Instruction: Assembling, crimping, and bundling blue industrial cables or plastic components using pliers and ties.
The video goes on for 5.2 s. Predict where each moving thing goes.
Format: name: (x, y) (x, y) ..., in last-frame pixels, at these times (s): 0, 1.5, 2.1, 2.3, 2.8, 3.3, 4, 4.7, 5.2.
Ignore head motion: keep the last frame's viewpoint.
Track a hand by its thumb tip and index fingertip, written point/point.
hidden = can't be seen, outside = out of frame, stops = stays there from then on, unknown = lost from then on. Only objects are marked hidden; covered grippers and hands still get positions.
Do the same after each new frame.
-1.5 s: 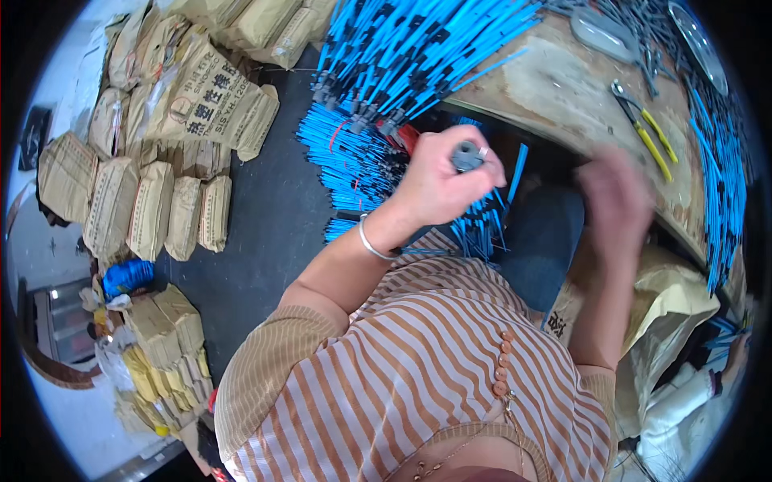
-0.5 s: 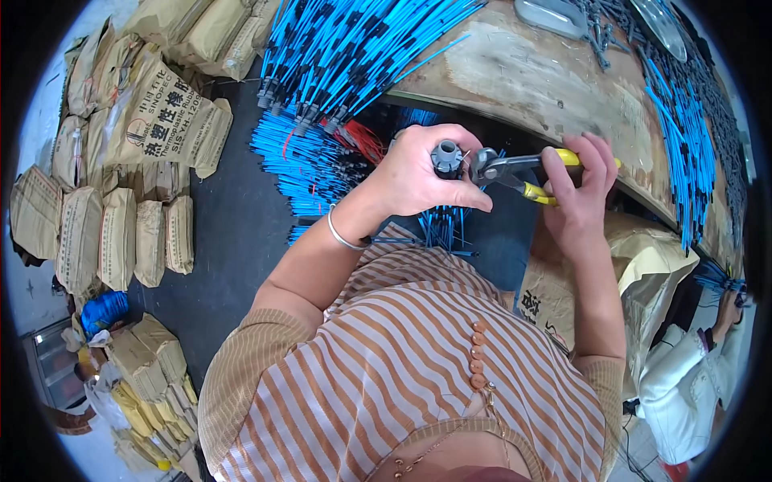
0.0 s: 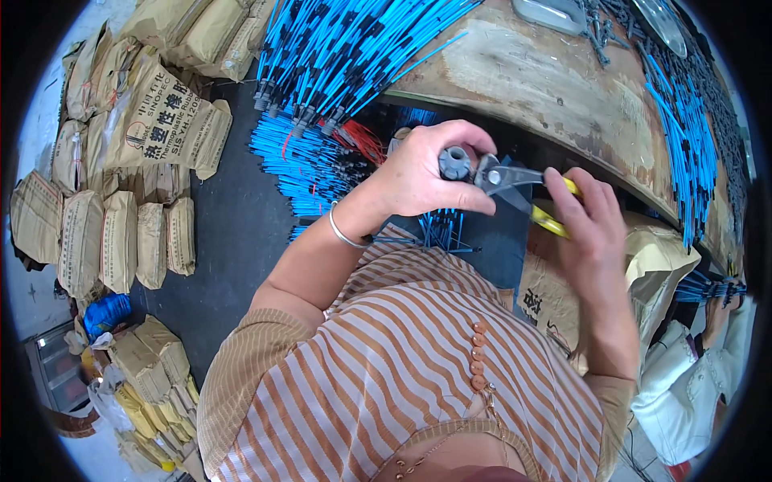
yellow-handled pliers: (537, 195) (527, 211) (525, 219) (543, 224) (515, 163) (504, 151) (508, 159) (559, 94) (559, 94)
bundle of blue ribs with gray hub: (446, 207) (450, 203) (451, 208) (455, 216) (463, 200) (444, 188) (435, 195) (409, 176) (398, 188)
left hand: (481, 205)/(485, 165) (482, 209)/(492, 177) (490, 213)/(487, 191) (487, 219)/(489, 198) (495, 203)/(515, 129) (438, 182)/(446, 140) (436, 198)/(447, 163) (421, 186)/(413, 139) (409, 216)/(403, 166)
right hand: (556, 220)/(548, 177) (550, 263)/(533, 204) (540, 252)/(527, 232) (562, 259)/(552, 247) (481, 212)/(489, 180) (453, 206)/(468, 172) (467, 182)/(501, 146) (421, 185)/(425, 159) (408, 204)/(406, 185)

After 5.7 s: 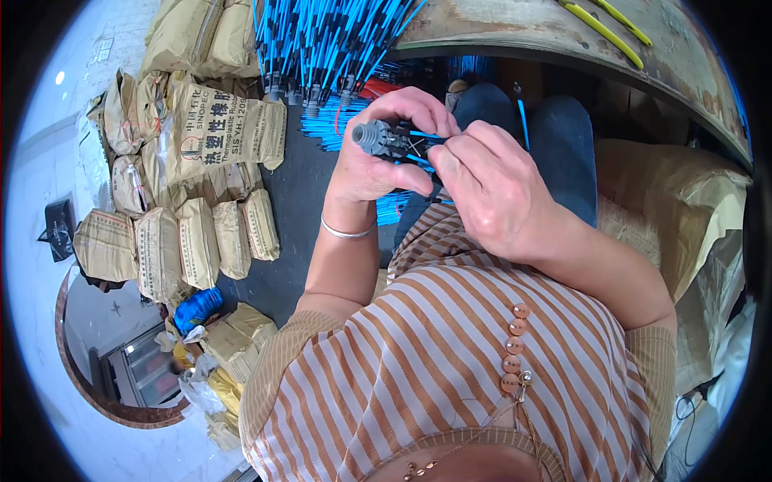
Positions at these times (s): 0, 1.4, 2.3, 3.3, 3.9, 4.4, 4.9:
yellow-handled pliers: (594, 14) (594, 14) outside (579, 180) (566, 207) (572, 199) (576, 207)
bundle of blue ribs with gray hub: (429, 158) (463, 143) (457, 142) (479, 167) (487, 168) (489, 159) (494, 164)
left hand: (443, 193)/(429, 129) (461, 104)/(463, 103) (486, 130)/(467, 86) (516, 170)/(522, 117) (507, 186)/(519, 132) (512, 177)/(526, 129) (511, 192)/(535, 140)
right hand: (447, 168)/(435, 152) (475, 141)/(468, 126) (595, 41)/outside (614, 236)/(577, 168) (607, 266)/(569, 213) (606, 266)/(569, 217) (613, 277)/(575, 233)

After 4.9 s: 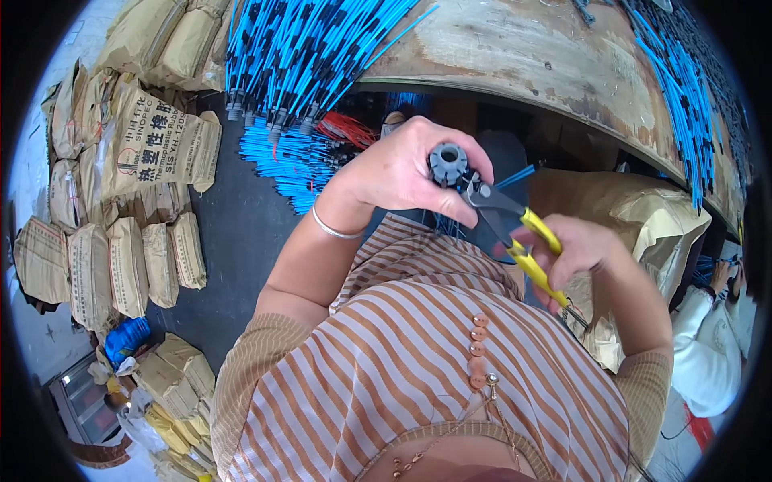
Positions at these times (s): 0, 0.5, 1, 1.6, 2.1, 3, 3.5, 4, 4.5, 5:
yellow-handled pliers: (520, 233) (519, 231) (534, 200) (530, 210) (559, 84) (570, 76) (570, 76) (570, 76) (570, 76) (571, 57)
bundle of blue ribs with gray hub: (446, 199) (447, 202) (449, 195) (447, 197) (435, 176) (470, 171) (456, 163) (428, 147) (438, 150) (454, 156)
left hand: (461, 223)/(485, 177) (468, 220)/(487, 177) (474, 206)/(481, 169) (464, 204)/(476, 171) (461, 151)/(463, 93) (500, 134)/(504, 80) (507, 78)/(514, 77) (437, 54)/(445, 49) (455, 96)/(471, 65) (492, 124)/(496, 73)
right hand: (554, 288)/(517, 255) (555, 288)/(507, 244) (557, 241)/(537, 179) (562, 260)/(537, 211) (578, 117)/(579, 90) (500, 119)/(503, 85) (491, 136)/(496, 105) (570, 189)/(598, 153) (606, 147)/(631, 102) (584, 77)/(593, 54)

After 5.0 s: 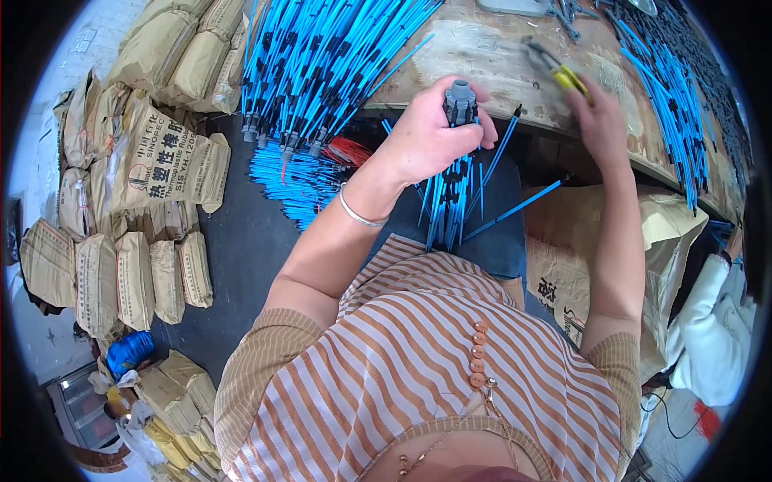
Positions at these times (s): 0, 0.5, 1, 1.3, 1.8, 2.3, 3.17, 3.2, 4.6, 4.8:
yellow-handled pliers: (562, 75) (571, 166) (547, 143) (575, 79) (551, 84) stops
bundle of blue ribs with gray hub: (452, 172) (462, 182) (453, 179) (427, 186) (421, 195) (551, 244) (454, 202) (452, 203) (476, 242) (471, 249)
left hand: (486, 141)/(489, 94) (503, 146)/(492, 94) (479, 128)/(475, 104) (433, 115)/(432, 98) (305, 98)/(302, 84) (396, 261)/(414, 171) (451, 228)/(453, 193) (449, 224)/(449, 192) (439, 221)/(450, 207) (451, 232)/(451, 230)
right hand: (576, 93)/(584, 71) (612, 224)/(591, 152) (605, 184)/(572, 126) (576, 111)/(588, 85) (533, 352)/(520, 313) (623, 284)/(619, 183) (453, 242)/(456, 186) (452, 244)/(454, 185) (471, 233)/(474, 204) (465, 248)/(462, 220)

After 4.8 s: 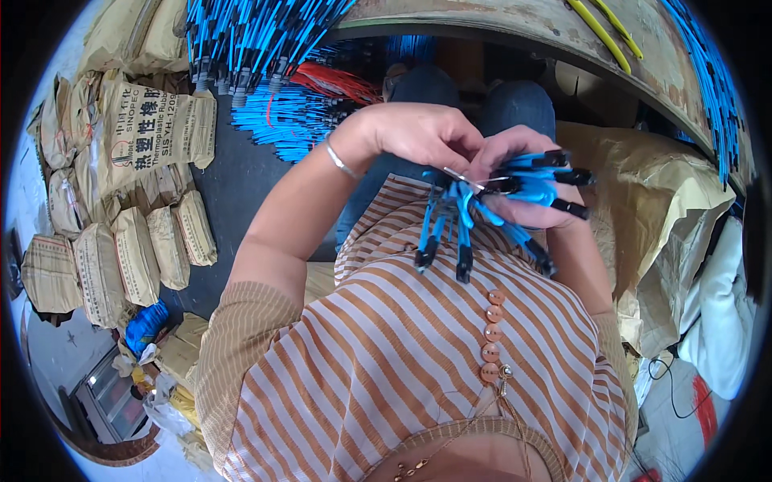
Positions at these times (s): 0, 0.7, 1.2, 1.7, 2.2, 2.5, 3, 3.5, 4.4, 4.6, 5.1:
bundle of blue ribs with gray hub: (492, 196) (484, 179) (482, 173) (485, 129) (492, 132) (491, 136) (491, 142) (481, 133) (478, 145) (485, 154) (525, 127)
left hand: (465, 173)/(465, 170) (456, 139)/(451, 140) (461, 139)/(459, 143) (471, 142)/(488, 113) (478, 149)/(485, 121) (482, 137)/(482, 124) (482, 146)/(486, 134) (461, 135)/(466, 124) (469, 150)/(477, 134) (443, 169)/(480, 117) outside
right hand: (485, 196)/(483, 161) (507, 157)/(534, 92) (496, 151)/(518, 87) (497, 115)/(516, 69) (490, 139)/(492, 85) (496, 145)/(496, 97) (509, 160)/(507, 135) (572, 137)/(540, 57) (473, 162)/(478, 136) (489, 164)/(488, 136) (517, 149)/(535, 130)

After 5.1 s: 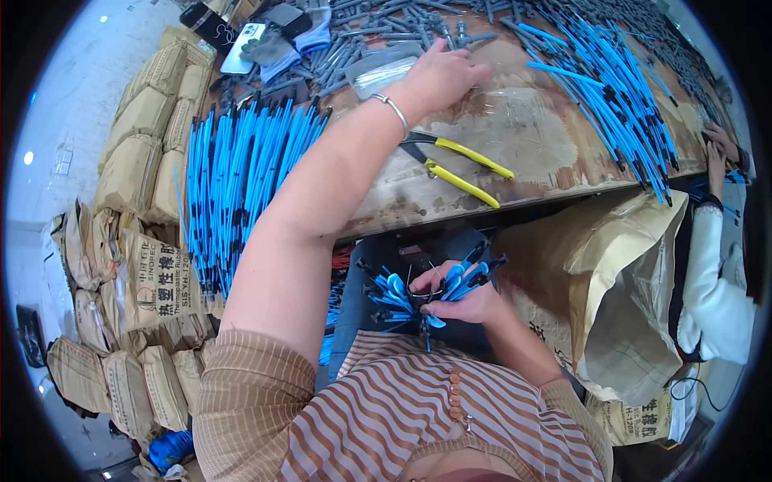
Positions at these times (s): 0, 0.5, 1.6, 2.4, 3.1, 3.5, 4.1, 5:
bundle of blue ribs with gray hub: (428, 293) (406, 301) (378, 325) (370, 318) (382, 312) (403, 345) (412, 345) (410, 342)
gray plastic notched runner: hidden (360, 232) (371, 309) (360, 306) (373, 304) (396, 334) (410, 324) (411, 326)
left hand: (463, 80)/(482, 65) (363, 245)/(361, 211) (359, 323)/(372, 287) (321, 326)/(346, 297) (378, 328)/(365, 301) (393, 347)/(390, 331) (400, 342)/(399, 325) (390, 326)/(390, 288)
right hand: (427, 311)/(434, 294) (414, 313)/(404, 294) (394, 331)/(388, 301) (384, 322)/(388, 287) (390, 331)/(390, 294) (427, 347)/(415, 324) (416, 343)/(420, 317) (422, 343)/(394, 315)

